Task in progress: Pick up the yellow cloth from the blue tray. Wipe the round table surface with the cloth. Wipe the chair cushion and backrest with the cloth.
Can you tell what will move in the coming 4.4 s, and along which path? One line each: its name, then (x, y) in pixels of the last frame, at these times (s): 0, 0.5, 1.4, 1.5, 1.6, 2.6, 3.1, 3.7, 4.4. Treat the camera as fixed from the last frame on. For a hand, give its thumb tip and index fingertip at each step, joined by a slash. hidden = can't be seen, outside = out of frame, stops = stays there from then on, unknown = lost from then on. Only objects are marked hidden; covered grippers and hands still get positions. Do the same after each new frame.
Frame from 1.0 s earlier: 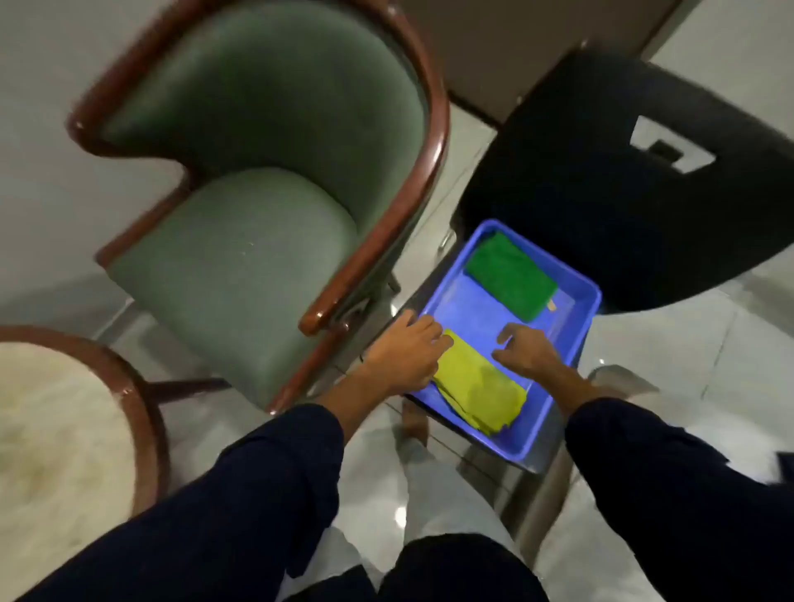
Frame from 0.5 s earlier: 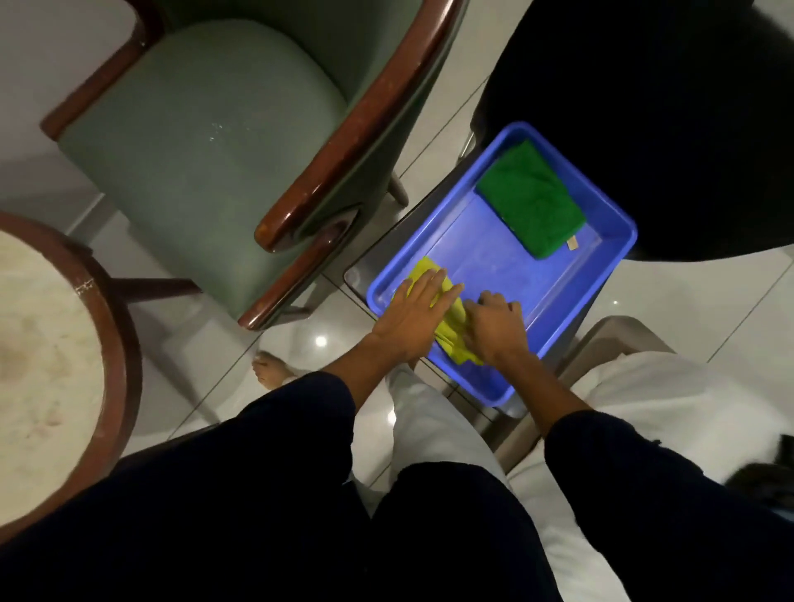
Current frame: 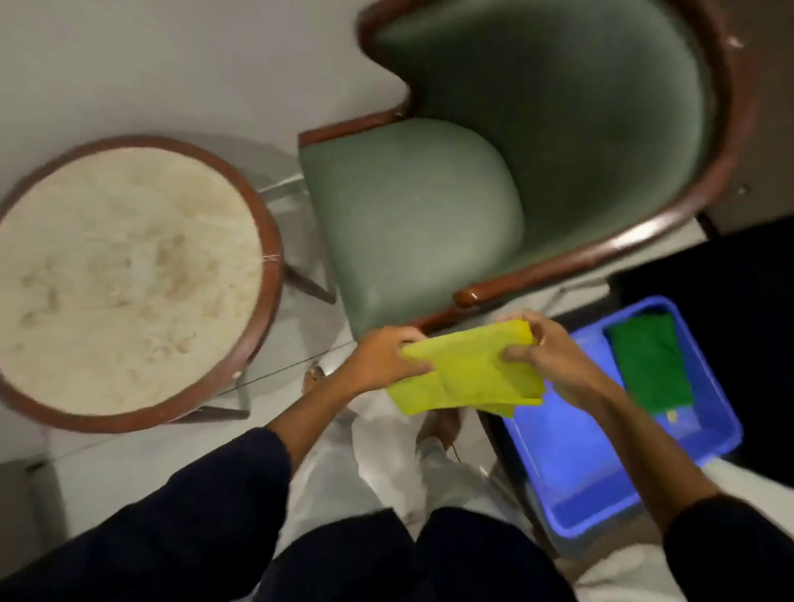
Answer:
yellow cloth: (469, 369) (237, 292) (199, 228) (218, 259) (233, 272) (291, 257) (422, 223) (462, 197) (449, 256)
left hand: (431, 370)/(426, 353) (187, 288)/(192, 280) (156, 260)/(141, 248) (162, 261)/(145, 249) (163, 259)/(144, 248) (298, 283)/(290, 257) (383, 220)/(376, 198) (282, 215)/(265, 196) (280, 210)/(266, 195)
right hand: (498, 360)/(493, 334) (264, 279)/(294, 254) (191, 248)/(181, 225) (213, 279)/(200, 255) (230, 292)/(215, 269) (303, 248)/(303, 234) (421, 211)/(456, 206) (441, 186)/(471, 182) (435, 248)/(461, 245)

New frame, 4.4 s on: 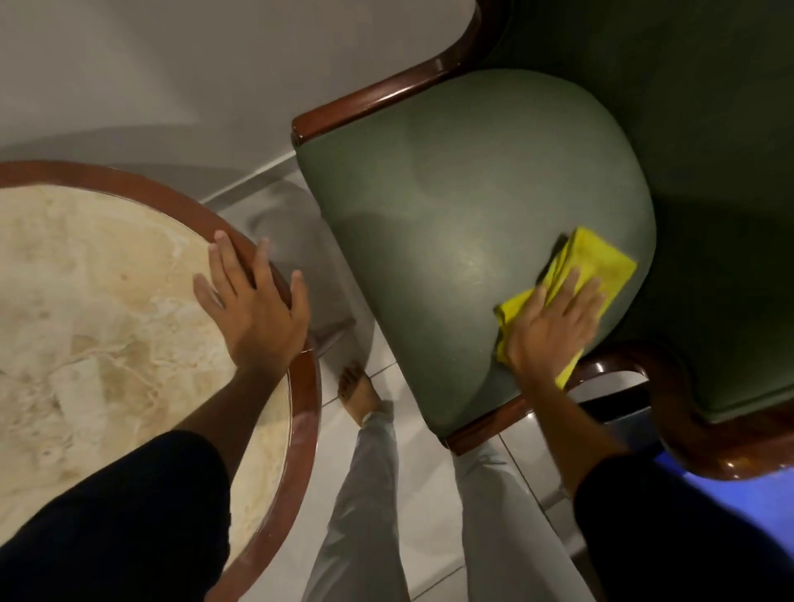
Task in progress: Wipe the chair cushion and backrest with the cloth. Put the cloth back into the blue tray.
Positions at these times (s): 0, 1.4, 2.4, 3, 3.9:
yellow cloth: (566, 302) outside outside outside hidden
left hand: (290, 273)/(258, 246) outside outside outside unknown
right hand: (542, 291)/(576, 277) outside outside outside outside

